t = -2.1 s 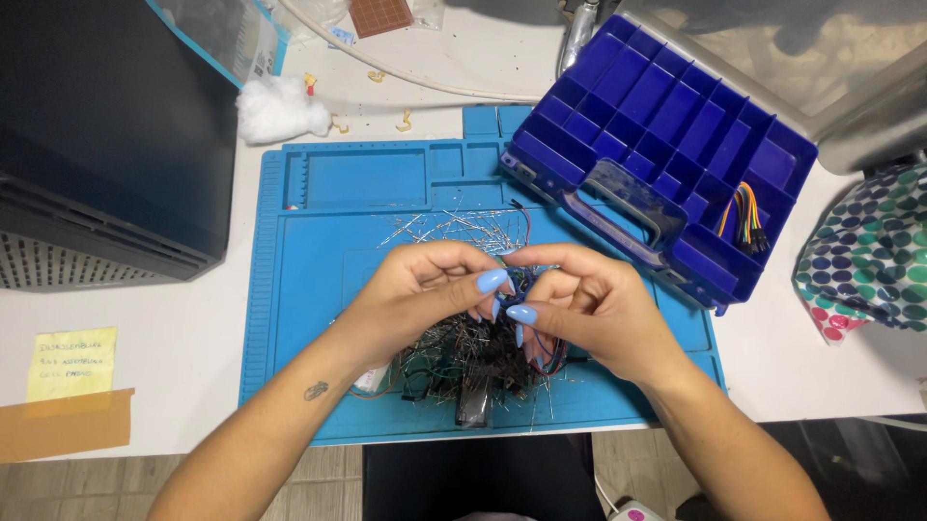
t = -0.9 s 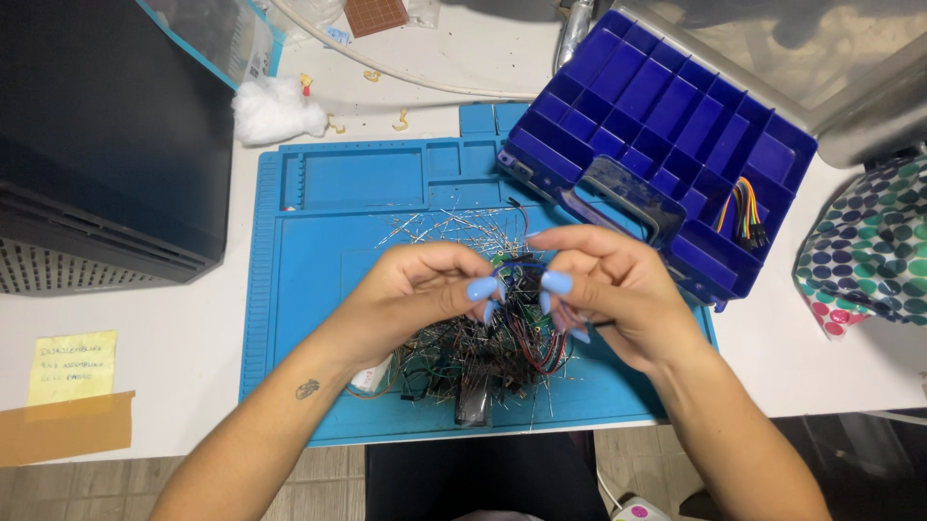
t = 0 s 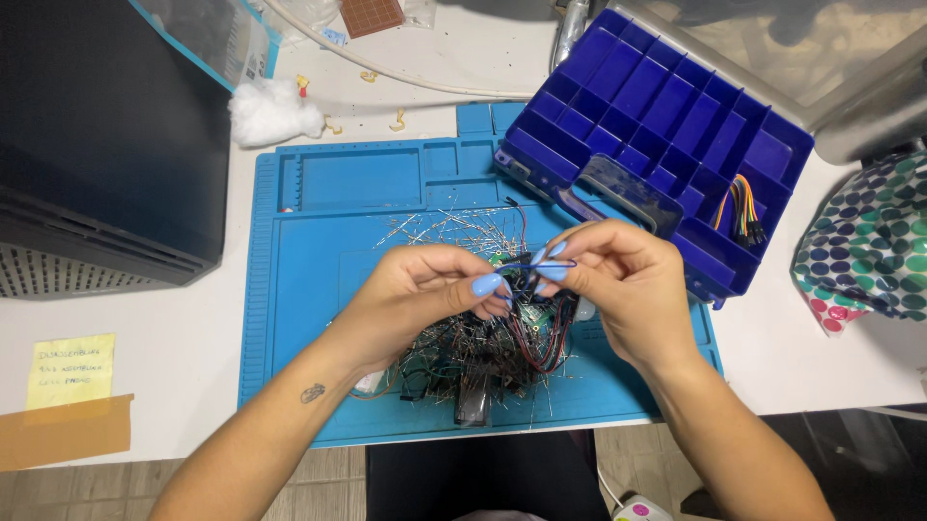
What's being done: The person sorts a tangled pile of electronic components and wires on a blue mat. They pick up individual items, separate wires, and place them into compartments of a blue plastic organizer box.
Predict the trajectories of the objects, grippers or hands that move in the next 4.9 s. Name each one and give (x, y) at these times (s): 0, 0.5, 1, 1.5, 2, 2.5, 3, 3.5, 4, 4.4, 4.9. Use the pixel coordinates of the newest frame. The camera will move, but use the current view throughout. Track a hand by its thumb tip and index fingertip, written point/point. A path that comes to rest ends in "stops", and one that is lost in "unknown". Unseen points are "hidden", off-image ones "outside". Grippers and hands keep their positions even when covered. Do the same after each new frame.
blue jumper wire: (527, 266) (538, 280) (530, 278) (524, 273) (506, 267) (519, 276) (518, 285) (520, 277) stops
left hand: (491, 284)/(506, 291) (498, 286)/(508, 283) (500, 284)/(505, 272) (500, 276)/(504, 266) (479, 258)/(488, 250) (503, 289)/(510, 274) (511, 305)/(513, 294) (506, 287)/(512, 268) (525, 303)/(526, 296) (531, 319)/(533, 299) (533, 323)/(543, 322)
right hand: (550, 269)/(559, 254) (537, 284)/(548, 269) (537, 334)/(514, 260) (507, 326)/(509, 245) (509, 321)/(503, 294) (517, 306)/(515, 278) (523, 297)/(521, 282) (540, 282)/(534, 265) (544, 269)/(539, 253) stops

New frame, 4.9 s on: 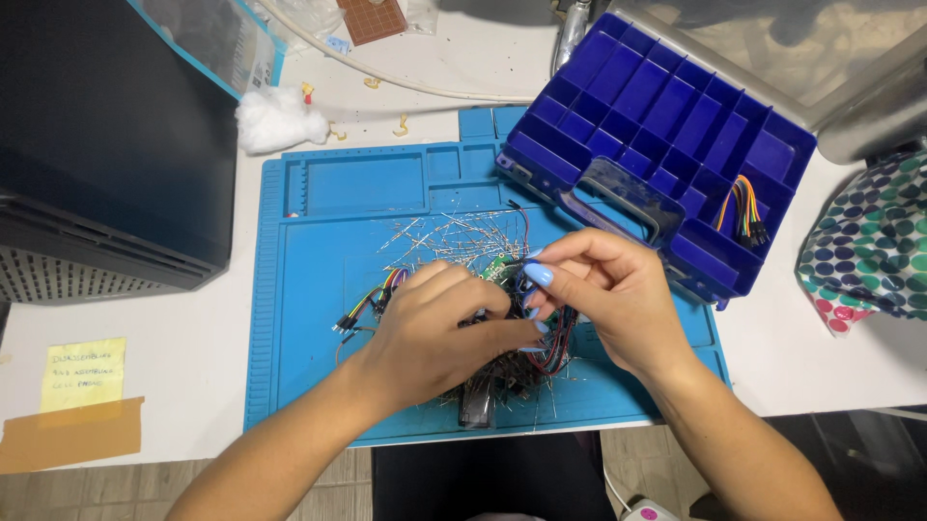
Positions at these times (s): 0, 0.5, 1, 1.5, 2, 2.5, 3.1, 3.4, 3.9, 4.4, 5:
left hand: (532, 325)/(542, 324) (508, 317)/(511, 304) (491, 270)/(492, 247) (490, 279)/(503, 264) (495, 284)/(511, 268) (487, 276)/(505, 253) (500, 284)/(499, 256) (500, 286)/(504, 255) (510, 297)/(514, 275) (499, 290)/(507, 278) (505, 283)/(510, 265)

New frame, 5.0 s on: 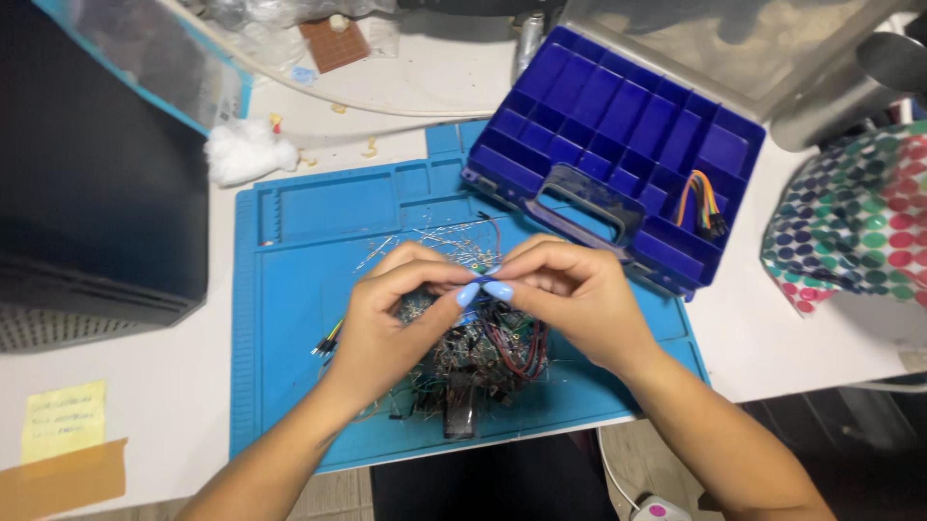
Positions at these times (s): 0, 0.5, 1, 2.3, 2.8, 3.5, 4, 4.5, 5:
blue jumper wire: (482, 281) (487, 281) (482, 284) (485, 287) (488, 286) (626, 182) (725, 142) (710, 148) hidden
left hand: (469, 293)/(473, 275) (467, 289)/(465, 263) (467, 287)/(468, 278) (471, 304)/(475, 291) (471, 299)/(473, 284) (436, 272)/(438, 268) (444, 285)/(447, 284) (441, 286)/(448, 282) (429, 279)/(433, 276)
right hand: (494, 292)/(495, 275) (500, 292)/(503, 277) (500, 296)/(496, 278) (500, 294)/(498, 273) (504, 297)/(502, 277) (635, 177)/(646, 165) (750, 137)/(748, 130) (715, 153)/(712, 146) (717, 153)/(711, 146)

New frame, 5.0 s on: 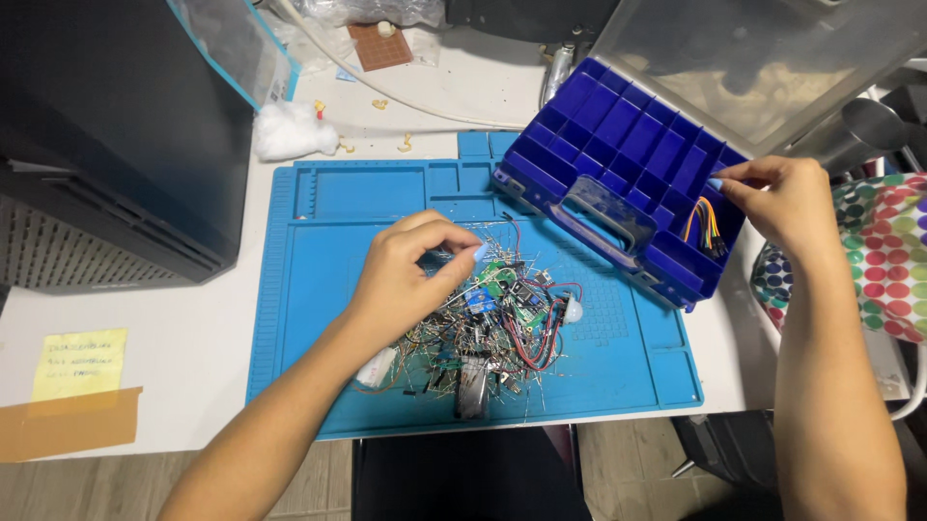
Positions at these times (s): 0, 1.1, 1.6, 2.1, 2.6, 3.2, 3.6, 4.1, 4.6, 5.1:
multicolored ribbon jumper wire bundle: (368, 314) (368, 314) (368, 314) (368, 314) (368, 314) (368, 314) (368, 314) (405, 305) (471, 293) (488, 280)
left hand: (474, 254)/(478, 252) (461, 230)/(465, 225) (457, 224)/(455, 222) (468, 242)/(469, 242) (458, 270)/(460, 270) (415, 289)/(411, 280) (357, 316)/(355, 290) (387, 328)/(385, 316) (443, 324)/(459, 297) (439, 293)/(458, 283)
right hand: (724, 183)/(719, 176) (513, 253)/(506, 240) (504, 290)/(503, 269) (523, 277)/(519, 278) (516, 276)/(504, 271) (496, 293)/(486, 283) (403, 353)/(396, 332) (459, 319)/(460, 313) (494, 294)/(478, 273) (499, 281)/(491, 262)

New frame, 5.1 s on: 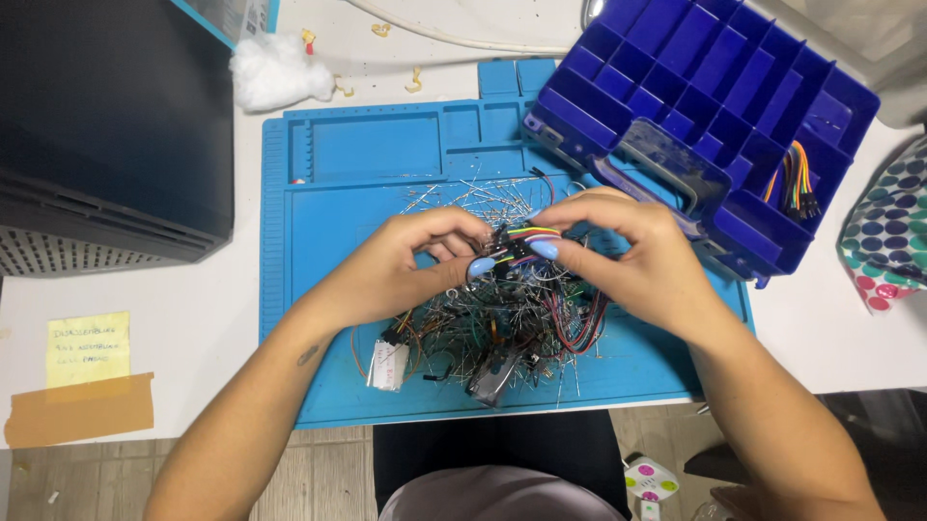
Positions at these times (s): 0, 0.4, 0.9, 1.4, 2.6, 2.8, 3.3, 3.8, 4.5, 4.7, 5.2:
multicolored ribbon jumper wire bundle: (527, 240) (531, 242) (529, 248) (543, 238) (530, 257) (537, 249) (521, 257) (658, 139) (796, 96) (785, 96) (798, 90)
left hand: (470, 261)/(492, 248) (465, 258)/(488, 244) (503, 285)/(485, 276) (514, 301)/(488, 266) (512, 282)/(519, 267) (516, 282)/(526, 265) (515, 282)/(514, 260) (491, 249)/(498, 234) (481, 251)/(485, 247) (478, 251)/(485, 245) (473, 244)/(477, 242)
right hand: (545, 247)/(534, 224) (565, 221)/(557, 212) (546, 241)/(550, 227) (573, 233)/(576, 212) (529, 277)/(530, 256) (530, 265)/(535, 245) (517, 277)/(520, 251) (644, 170)/(679, 109) (814, 64)/(839, 73) (814, 56)/(823, 63) (818, 67)/(824, 119)

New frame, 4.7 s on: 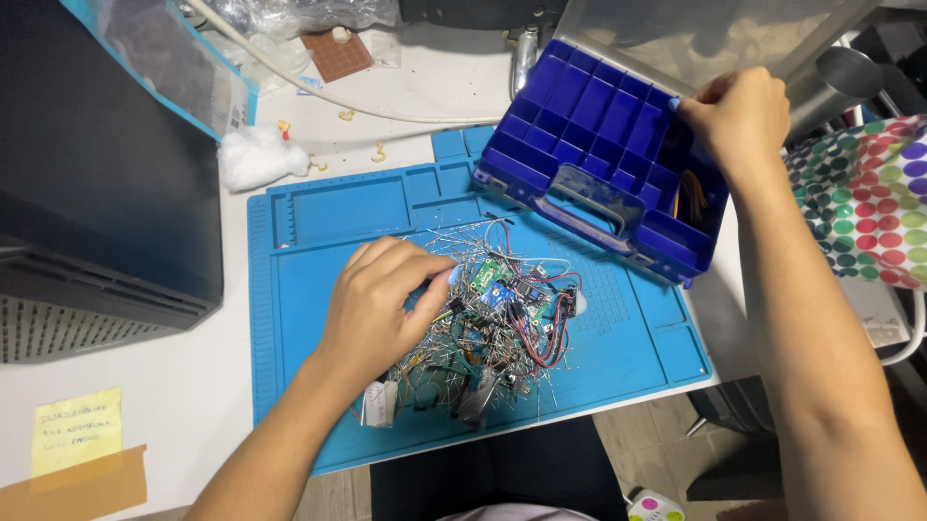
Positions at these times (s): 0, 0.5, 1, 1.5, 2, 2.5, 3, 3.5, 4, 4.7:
narrow black LED strip board: hidden hidden hidden hidden (501, 289) (512, 267) (498, 251) (490, 263) (511, 272) (529, 259)
left hand: (447, 275)/(453, 270) (442, 271)/(446, 268) (436, 262)/(437, 259) (447, 275)/(447, 265) (459, 265)/(462, 254) (497, 302)/(497, 291) (482, 277)/(486, 241) (494, 284)/(488, 249) (490, 288)/(503, 276) (494, 291)/(499, 266)
right hand: (687, 105)/(695, 110) (687, 113)/(703, 149) (562, 228)/(550, 215) (488, 320)/(471, 303) (518, 274)/(509, 259) (530, 249)/(516, 236) (521, 258)/(514, 235) (518, 262)/(512, 253) (531, 248)/(518, 241) (563, 223)/(555, 205)

